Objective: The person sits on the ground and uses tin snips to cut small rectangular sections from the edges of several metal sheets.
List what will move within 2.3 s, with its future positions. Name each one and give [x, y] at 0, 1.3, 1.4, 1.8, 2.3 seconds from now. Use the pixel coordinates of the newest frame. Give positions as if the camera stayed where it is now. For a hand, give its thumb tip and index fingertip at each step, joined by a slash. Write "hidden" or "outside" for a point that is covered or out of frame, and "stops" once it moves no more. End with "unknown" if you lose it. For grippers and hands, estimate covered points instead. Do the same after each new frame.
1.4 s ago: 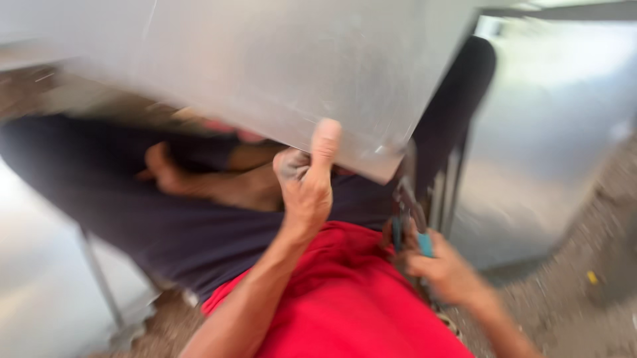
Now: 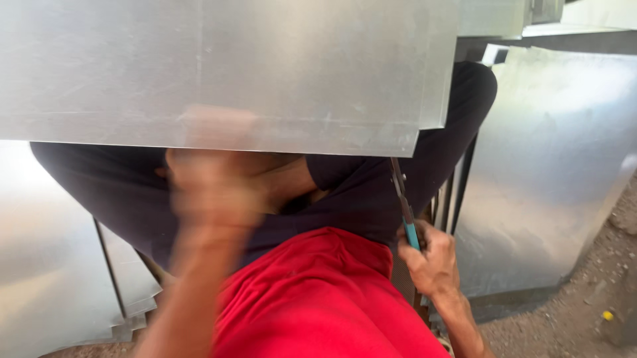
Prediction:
large silver metal sheet: [229, 70] [257, 47] [255, 45] [304, 58] [250, 90]
tin snips with teal handles: [404, 204] [302, 188] [305, 187] [346, 206] [388, 208]
left hand: [224, 152]/[233, 138] [204, 149]/[217, 143] [202, 140]/[208, 144] [226, 94]/[250, 137] [373, 139]/[378, 135]
right hand: [407, 245]/[405, 239] [310, 251]/[302, 238] [311, 246]/[307, 240] [365, 260]/[359, 245] [363, 263]/[358, 214]

